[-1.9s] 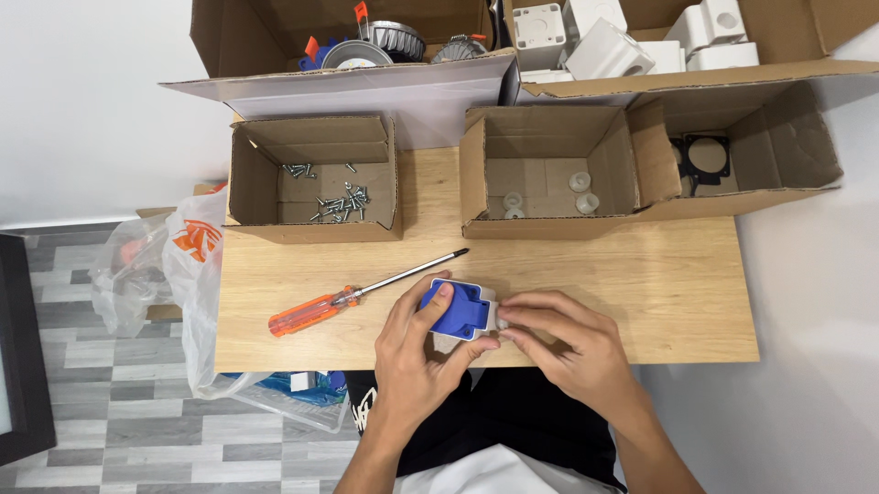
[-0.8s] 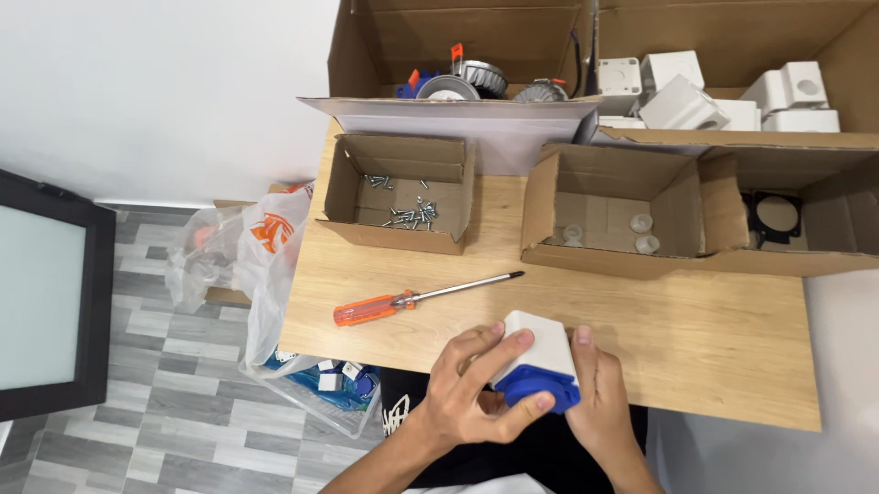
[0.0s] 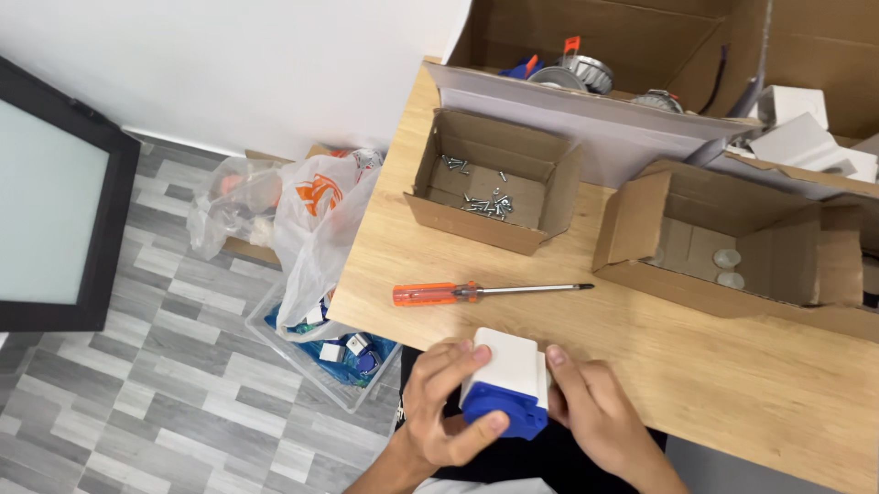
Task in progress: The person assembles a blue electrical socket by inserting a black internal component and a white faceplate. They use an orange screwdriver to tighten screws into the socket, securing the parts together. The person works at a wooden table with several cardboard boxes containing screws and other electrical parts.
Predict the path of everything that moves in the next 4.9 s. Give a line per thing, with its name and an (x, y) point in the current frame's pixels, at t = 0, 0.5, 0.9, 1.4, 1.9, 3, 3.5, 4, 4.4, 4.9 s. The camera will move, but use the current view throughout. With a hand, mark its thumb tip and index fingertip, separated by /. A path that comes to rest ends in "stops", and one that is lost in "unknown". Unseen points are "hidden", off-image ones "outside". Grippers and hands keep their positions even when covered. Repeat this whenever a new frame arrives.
blue and white electrical socket: (505, 386) (473, 426) (495, 382) (539, 333) (542, 327) (542, 327) (542, 327) (542, 327) (553, 324) (553, 324)
orange-handled screwdriver: (474, 291) (473, 290) (576, 229) (579, 148) (672, 181) (697, 414) (677, 456) (763, 402) (739, 355) (700, 327)
small silver screw: hidden hidden hidden (506, 161) (519, 163) (497, 370) (516, 434) (556, 378) (569, 345) (575, 356)
left hand: (499, 413)/(476, 364) (455, 433)/(453, 413) (520, 411)/(493, 364) (564, 351)/(544, 309) (529, 334)/(500, 279) (497, 376)/(494, 370) (511, 426)/(505, 434) (547, 384)/(548, 332) (573, 353)/(568, 307) (578, 348)/(569, 308)
right hand: (552, 348)/(565, 403) (435, 295)/(423, 276) (573, 242)/(615, 151) (585, 155)/(617, 111) (706, 190)/(774, 166) (793, 466)/(853, 439) outside/(785, 463) (864, 441)/(824, 380) (785, 382)/(758, 322) (746, 363)/(820, 293)

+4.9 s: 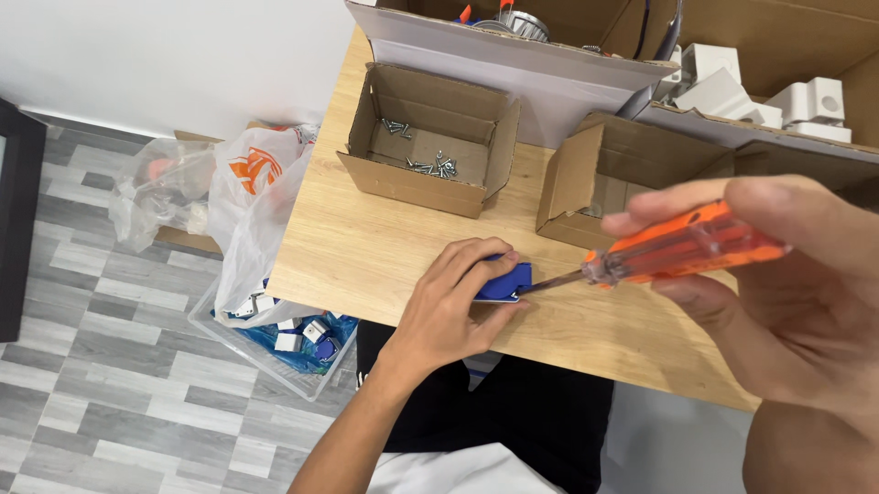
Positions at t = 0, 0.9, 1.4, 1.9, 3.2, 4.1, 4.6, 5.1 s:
orange-handled screwdriver: (635, 259) (627, 269) (610, 281) (623, 282) (607, 290) (613, 294) (617, 303) (611, 288)
right hand: (675, 285)/(736, 198) (670, 281)/(664, 186) (611, 296)/(641, 219) (587, 326)/(649, 221) (621, 312)/(632, 264) (596, 316)/(657, 258) (651, 315)/(658, 252) (611, 317)/(645, 237)

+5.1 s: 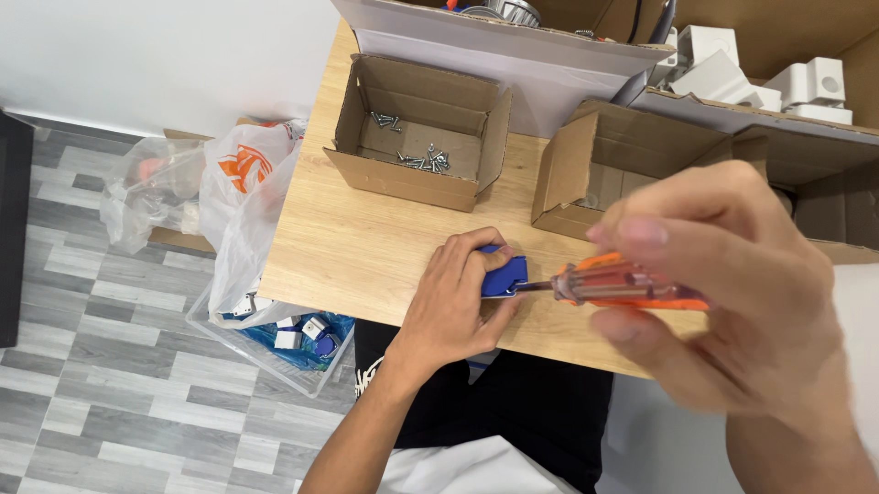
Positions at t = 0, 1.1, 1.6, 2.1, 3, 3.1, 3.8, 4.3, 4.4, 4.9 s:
orange-handled screwdriver: (602, 283) (595, 295) (612, 260) (711, 197) (518, 94) (519, 94) (675, 231) (652, 380) (656, 401) (632, 462)
small silver screw: hidden hidden hidden hidden hidden (435, 98) (453, 189) (453, 335) (450, 347) (439, 360)
left hand: (521, 292)/(508, 251) (529, 299)/(510, 253) (535, 299)/(511, 257) (536, 300)/(509, 258) (534, 282)/(517, 241) (533, 280)/(517, 239) (440, 268)/(420, 221) (453, 336)/(462, 319) (445, 342)/(448, 330) (423, 342)/(426, 335)
right hand: (603, 312)/(634, 230) (610, 300)/(612, 263) (563, 264)/(670, 200) (808, 205)/(810, 136) (526, 114)/(563, 66) (523, 115)/(556, 70) (753, 252)/(727, 222) (715, 410)/(801, 401) (717, 432)/(799, 425) outside

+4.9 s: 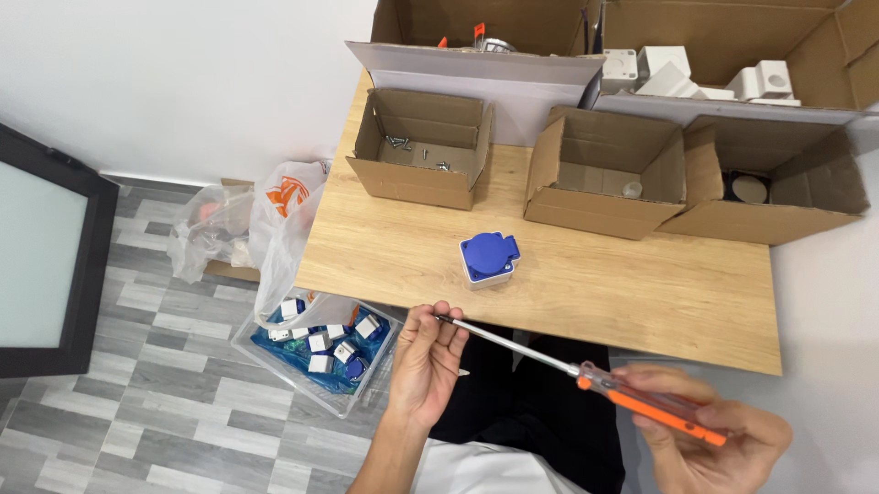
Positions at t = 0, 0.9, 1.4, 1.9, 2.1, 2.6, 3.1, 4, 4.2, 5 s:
orange-handled screwdriver: (597, 380) (546, 382) (554, 357) (440, 335) (375, 291) (423, 205) (454, 197) (484, 210) (492, 213) (501, 205)
small silver screw: (437, 316) (431, 329) (505, 384) (493, 370) (474, 292) (486, 215) hidden hidden (498, 227) hidden
left hand: (428, 316)/(431, 310) (423, 324)/(422, 320) (506, 400)/(479, 330) (465, 363)/(420, 302) (410, 311)/(307, 269) (456, 233)/(378, 166) (481, 221)/(437, 150) (514, 180)/(447, 135) (550, 172)/(498, 114) (555, 185)/(505, 133)
right hand: (639, 412)/(708, 411) (596, 414)/(596, 432) (539, 393)/(565, 332) (495, 332)/(501, 255) (491, 289)/(485, 224) (490, 279)/(492, 230) (489, 279)/(492, 230) (513, 280)/(528, 259) (504, 276)/(498, 235) (505, 276)/(499, 241)

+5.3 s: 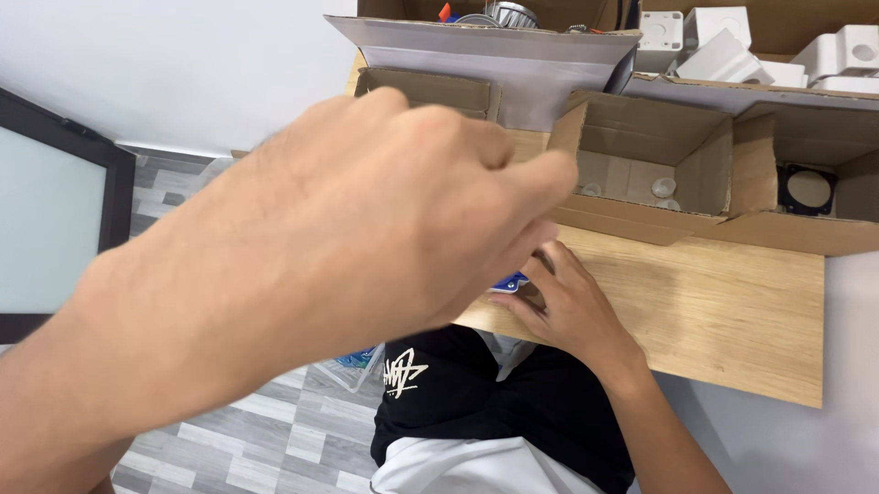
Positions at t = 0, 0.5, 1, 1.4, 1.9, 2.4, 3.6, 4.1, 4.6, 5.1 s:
left hand: (458, 199)/(459, 216) (502, 251)/(488, 209) (515, 189)/(474, 192) (540, 232)/(496, 160) (422, 213)/(470, 236) (526, 319)/(513, 214) (430, 221)/(449, 220) (439, 274)/(488, 233) (530, 245)/(445, 208) (387, 275)/(470, 270)
right hand: (494, 297)/(506, 261) (496, 297)/(505, 268) (494, 295)/(505, 261) (494, 296)/(522, 297) (500, 298)/(506, 255) (509, 294)/(504, 257) (494, 300)/(505, 265) (511, 294)/(529, 293) (498, 296)/(496, 261) (509, 295)/(524, 287)

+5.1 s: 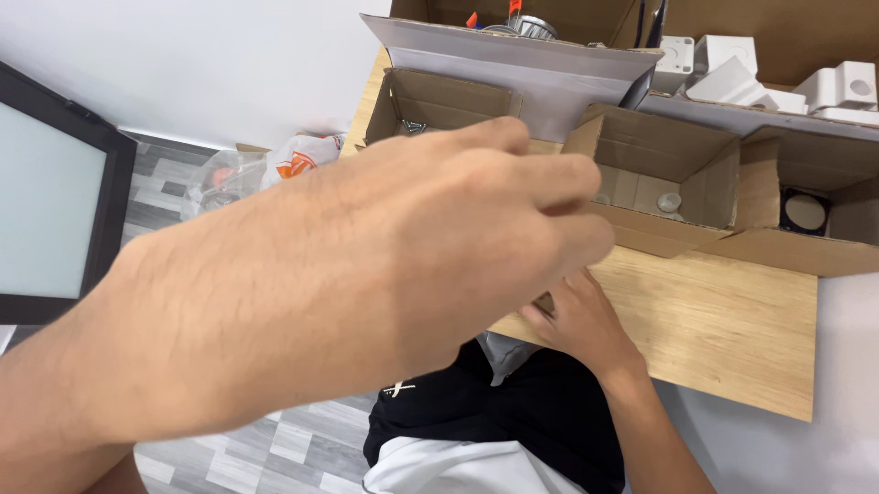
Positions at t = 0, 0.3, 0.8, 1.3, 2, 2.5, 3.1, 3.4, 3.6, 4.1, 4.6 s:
blue and white electrical socket: hidden (519, 278) (526, 285) hidden hidden (515, 275) (508, 270) (512, 272) (515, 268) (527, 261) (528, 281)
orange-handled screwdriver: hidden hidden hidden hidden hidden (519, 222) (510, 224) (516, 230) (499, 243) (513, 237) (390, 241)
left hand: (436, 258)/(518, 258) (512, 277)/(527, 225) (420, 251)/(499, 267) (553, 252)/(516, 190) (424, 249)/(478, 285) (538, 245)/(549, 170) (521, 242)/(557, 193) (509, 251)/(567, 177) (494, 264)/(522, 190) (509, 257)/(520, 202) (449, 267)/(383, 191)
right hand: (522, 297)/(537, 290) (522, 302)/(509, 257) (508, 297)/(512, 257) (511, 299)/(514, 259) (526, 296)/(542, 297) (502, 293)/(511, 247) (506, 293)/(507, 247) (508, 292)/(506, 248) (509, 290)/(507, 244) (514, 288)/(511, 243) (523, 313)/(537, 266)

